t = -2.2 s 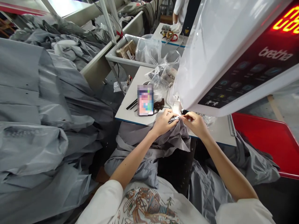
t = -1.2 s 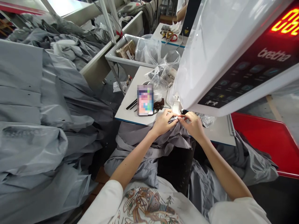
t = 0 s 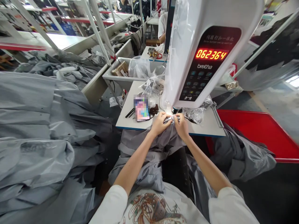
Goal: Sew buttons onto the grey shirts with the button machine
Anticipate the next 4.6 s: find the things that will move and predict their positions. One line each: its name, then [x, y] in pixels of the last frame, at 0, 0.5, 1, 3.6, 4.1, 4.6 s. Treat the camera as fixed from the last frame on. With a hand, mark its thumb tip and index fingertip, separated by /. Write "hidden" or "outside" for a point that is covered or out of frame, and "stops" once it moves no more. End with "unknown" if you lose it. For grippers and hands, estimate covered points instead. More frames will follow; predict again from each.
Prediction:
grey shirt: [154, 149] [153, 149] [152, 149] [181, 181] [192, 171] [186, 163]
left hand: [171, 121]/[171, 117] [171, 121]/[170, 117] [170, 121]/[170, 117] [171, 169]/[165, 164] [176, 140]/[168, 148] [177, 150]/[168, 142]
right hand: [175, 116]/[175, 117] [176, 116]/[175, 117] [176, 117]/[174, 117] [196, 180]/[192, 180] [225, 167]/[220, 167] [208, 144]/[209, 154]

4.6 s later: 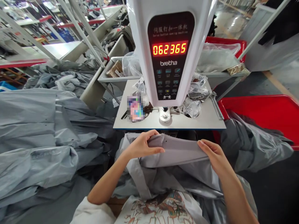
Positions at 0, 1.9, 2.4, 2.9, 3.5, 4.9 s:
grey shirt: [175, 162] [160, 166] [157, 166] [157, 164] [162, 157] [164, 131]
left hand: [164, 150]/[158, 142] [160, 156]/[159, 161] [161, 151]/[156, 160] [162, 148]/[156, 156] [159, 126]/[154, 134] [161, 113]/[163, 114]

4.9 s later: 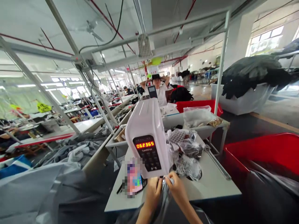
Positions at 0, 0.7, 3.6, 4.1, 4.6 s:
grey shirt: [166, 208] [165, 210] hidden [166, 217] outside
left hand: [159, 179]/[162, 179] [164, 184]/[163, 181] unknown

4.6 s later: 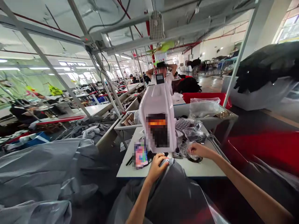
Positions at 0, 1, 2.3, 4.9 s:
grey shirt: [171, 196] [185, 222] [187, 222] [188, 188]
right hand: [194, 153]/[190, 154] [195, 154]/[191, 156] [195, 153]/[194, 155] [201, 156]/[197, 156]

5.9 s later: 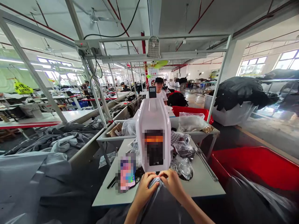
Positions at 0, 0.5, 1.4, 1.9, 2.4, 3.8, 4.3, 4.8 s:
grey shirt: [161, 208] [159, 214] outside outside outside outside outside outside
right hand: [162, 176]/[158, 177] [161, 178]/[157, 181] [159, 178]/[158, 178] [157, 175]/[160, 175] [157, 176]/[162, 177] [166, 190]/[156, 180] [165, 186]/[156, 180] [163, 186]/[156, 182]

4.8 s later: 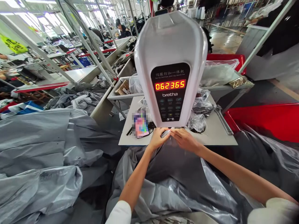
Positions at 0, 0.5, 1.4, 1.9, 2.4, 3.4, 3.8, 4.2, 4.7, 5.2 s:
grey shirt: [173, 177] [174, 176] [172, 176] [172, 173] [173, 176] [173, 176] [172, 176] [168, 185] [169, 183] [170, 187]
right hand: [175, 137]/[168, 134] [189, 121]/[188, 124] [189, 123]/[189, 125] [182, 126]/[182, 128] [172, 131]/[172, 132] [169, 132]/[169, 131] [176, 128]/[175, 128] [173, 129]/[176, 132] stops

